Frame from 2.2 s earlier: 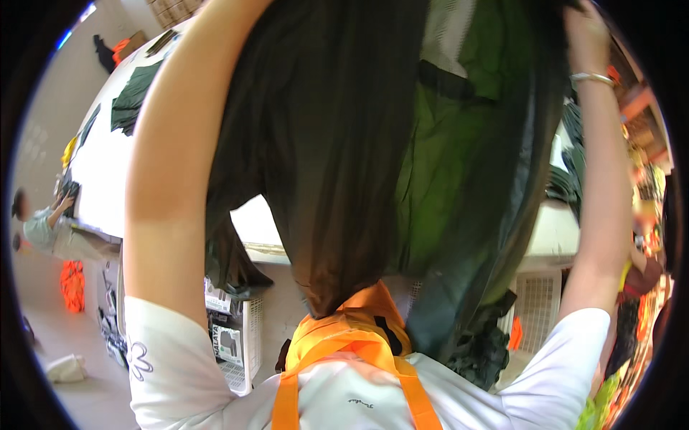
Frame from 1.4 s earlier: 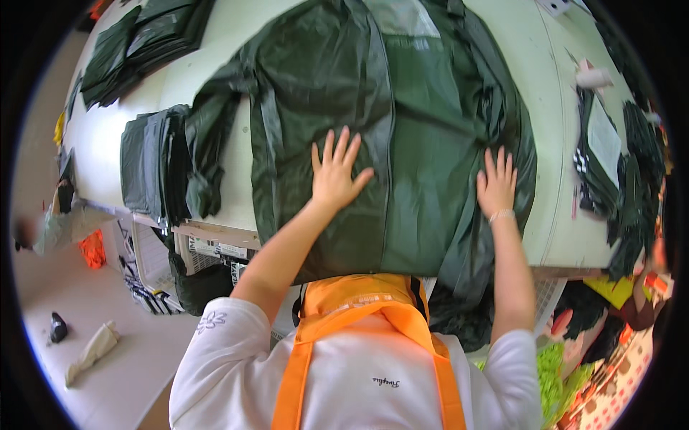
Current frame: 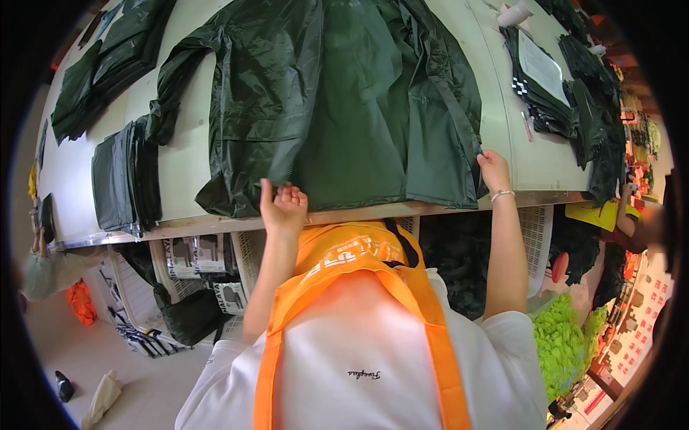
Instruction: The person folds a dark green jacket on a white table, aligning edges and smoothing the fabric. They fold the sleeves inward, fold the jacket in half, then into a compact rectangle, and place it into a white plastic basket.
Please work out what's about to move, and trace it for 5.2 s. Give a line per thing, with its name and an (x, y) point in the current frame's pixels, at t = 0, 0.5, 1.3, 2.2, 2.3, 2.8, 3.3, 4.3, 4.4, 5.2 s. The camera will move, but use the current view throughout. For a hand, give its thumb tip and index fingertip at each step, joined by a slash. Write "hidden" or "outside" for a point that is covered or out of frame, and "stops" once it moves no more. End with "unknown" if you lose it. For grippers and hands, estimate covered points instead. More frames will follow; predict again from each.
dark green rain jacket: (344, 91) (368, 89) (357, 104) (361, 114) (366, 114) (369, 109) (363, 116) stops
small thread snips: (527, 127) (527, 127) (527, 127) (527, 127) (527, 120) (453, 194) (405, 208) (397, 204) (397, 205) (394, 197)
left hand: (265, 180)/(282, 183) (241, 161)/(249, 156) (367, 169)/(365, 178) (379, 195)/(351, 198) (386, 185)/(375, 181) (377, 183)/(386, 180) (377, 199)/(375, 188) (376, 197)/(375, 191) (377, 196)/(376, 190) (375, 190)/(373, 189)
right hand: (477, 155)/(477, 154) (561, 77)/(552, 69) (398, 175)/(405, 177) (522, 124)/(529, 122) (521, 122)/(528, 121) (433, 200)/(439, 194) (390, 201)/(389, 207) (396, 193)/(386, 206) (396, 194)/(386, 207) (390, 194)/(383, 206)

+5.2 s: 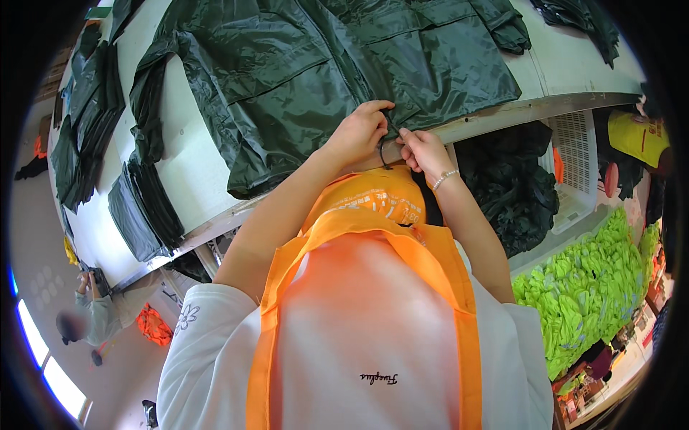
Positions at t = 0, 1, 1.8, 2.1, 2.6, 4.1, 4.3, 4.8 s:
dark green rain jacket: (334, 52) (333, 51) (326, 41) (323, 41) (319, 38) (321, 35) (324, 31) (346, 15)
small thread snips: (399, 133) (419, 118) (459, 86) (483, 56) (446, 62) (513, 59) (525, 133) (581, 13)
left hand: (383, 130)/(379, 129) (343, 159)/(333, 161) (421, 87)/(415, 81) (420, 79)/(416, 76) (424, 74)/(420, 70) (426, 88)/(418, 82) (397, 131)/(399, 123) (408, 69)/(406, 58)
right hand: (402, 129)/(399, 145) (401, 126)/(421, 117) (441, 92)/(445, 78) (459, 67)/(456, 72) (444, 79)/(453, 73) (488, 80)/(489, 102) (504, 137)/(509, 137) (506, 20)/(512, 16)

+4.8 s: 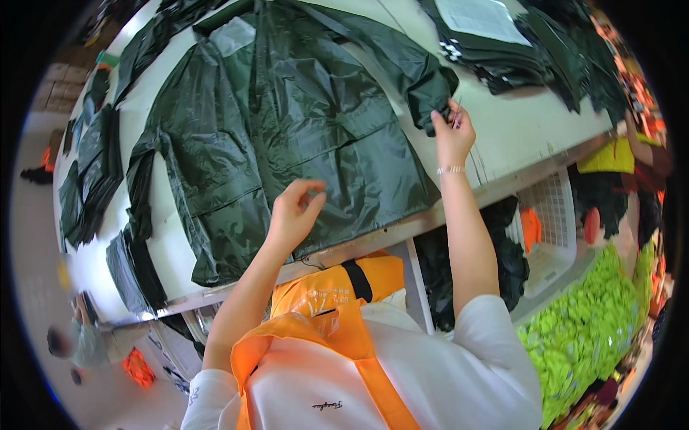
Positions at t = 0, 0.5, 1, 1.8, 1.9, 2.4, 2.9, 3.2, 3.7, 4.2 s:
dark green rain jacket: (278, 140) (272, 144) (269, 147) (268, 138) (265, 133) (261, 117) (263, 117) (267, 118) (274, 117) (278, 117)
small thread snips: (455, 115) (391, 138) (382, 136) (423, 131) (421, 125) (445, 117) (470, 110) (484, 106) (461, 118) (457, 122)
left hand: (320, 197)/(320, 185) (333, 131)/(333, 124) (320, 137)/(314, 122) (375, 160)/(363, 108) (386, 161)/(378, 124) (381, 85)/(360, 84) (375, 98)/(363, 82) (358, 107)/(350, 90) (405, 122)/(411, 112) (417, 124)/(415, 118)
right hand: (432, 114)/(439, 107) (379, 150)/(381, 131) (369, 138)/(371, 134) (398, 141)/(409, 129) (395, 138)/(405, 123) (421, 99)/(429, 95) (413, 99)/(424, 94) (462, 94)/(477, 101) (461, 121)/(464, 118) (448, 128)/(454, 122)

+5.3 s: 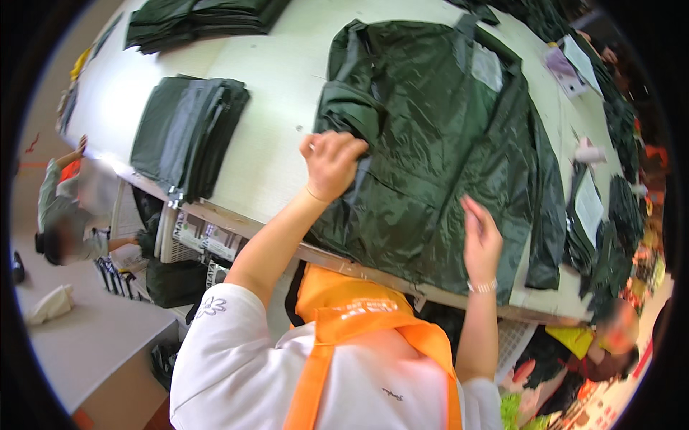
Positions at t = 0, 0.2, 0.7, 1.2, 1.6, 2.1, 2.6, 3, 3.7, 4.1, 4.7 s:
dark green rain jacket: (431, 156) (438, 169) stops
small thread snips: (454, 179) (422, 156) (443, 183) (453, 186) (452, 180) (443, 186) (444, 183) (449, 179) (443, 182) (433, 183) (438, 174)
left hand: (344, 151)/(358, 144) (385, 211)/(400, 208) (408, 169)/(409, 171) (424, 179)/(426, 177) (430, 176)/(427, 171) (422, 167)/(422, 164) (417, 158)/(416, 159) (419, 169)/(419, 168) (416, 168)/(414, 166) (418, 168)/(416, 167) (413, 160)/(413, 161)
right hand: (469, 215)/(467, 200) (414, 160)/(416, 146) (428, 189)/(426, 180) (440, 177)/(446, 179) (435, 171)/(443, 165) (434, 185)/(441, 186) (424, 191)/(432, 174) (431, 175)/(435, 175) (436, 181)/(441, 182) (430, 184)/(439, 183) (425, 186)/(428, 174)

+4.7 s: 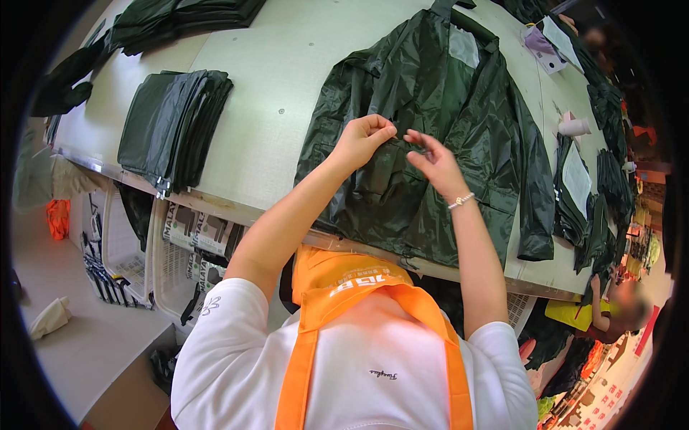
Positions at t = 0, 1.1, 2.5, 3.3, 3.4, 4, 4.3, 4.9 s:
dark green rain jacket: (420, 134) (416, 141) (420, 141) (417, 140) (417, 140) (436, 157) stops
small thread snips: (418, 143) hidden (443, 171) (444, 176) (444, 175) (554, 227) (549, 250) (553, 256)
left hand: (391, 131)/(391, 133) (398, 141)/(385, 137) (416, 171)/(420, 161) (415, 160)/(414, 149) (414, 160)/(414, 150) (187, 147)/(184, 149) (338, 238)/(338, 250) (399, 241)/(393, 233)
right hand: (405, 154)/(408, 144) (439, 140)/(448, 139) (441, 173)/(444, 166) (429, 172)/(438, 166) (429, 172)/(438, 166) (551, 228)/(550, 229) (553, 248)/(553, 253) (492, 214)/(493, 200)

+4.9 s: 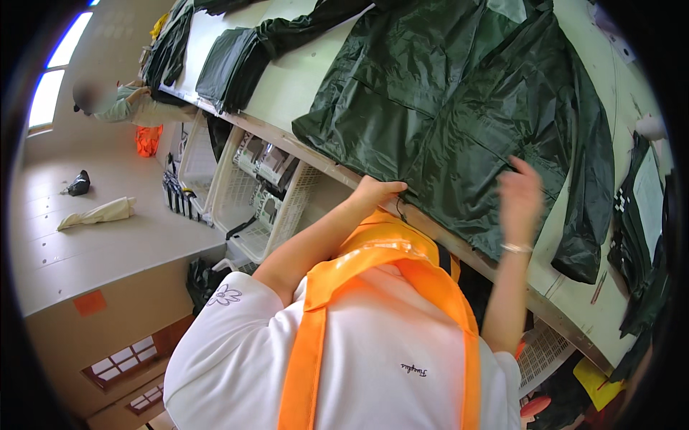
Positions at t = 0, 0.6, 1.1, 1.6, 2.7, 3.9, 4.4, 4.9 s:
dark green rain jacket: (452, 102) (434, 105) (453, 119) (453, 120) (447, 125) (429, 122) (427, 125) (438, 133)
left hand: (403, 185)/(402, 177) (294, 97)/(298, 85) (438, 178)/(432, 184) (442, 188)/(438, 194) (414, 191)/(413, 193) (365, 234)/(351, 235) (369, 272)/(356, 258) (397, 50)/(401, 51)
right hand: (518, 180)/(525, 165) (596, 215)/(594, 213) (450, 201)/(444, 206) (431, 200)/(438, 205) (415, 210)/(413, 207) (419, 170)/(420, 169) (488, 33)/(494, 35) (519, 51)/(516, 59)

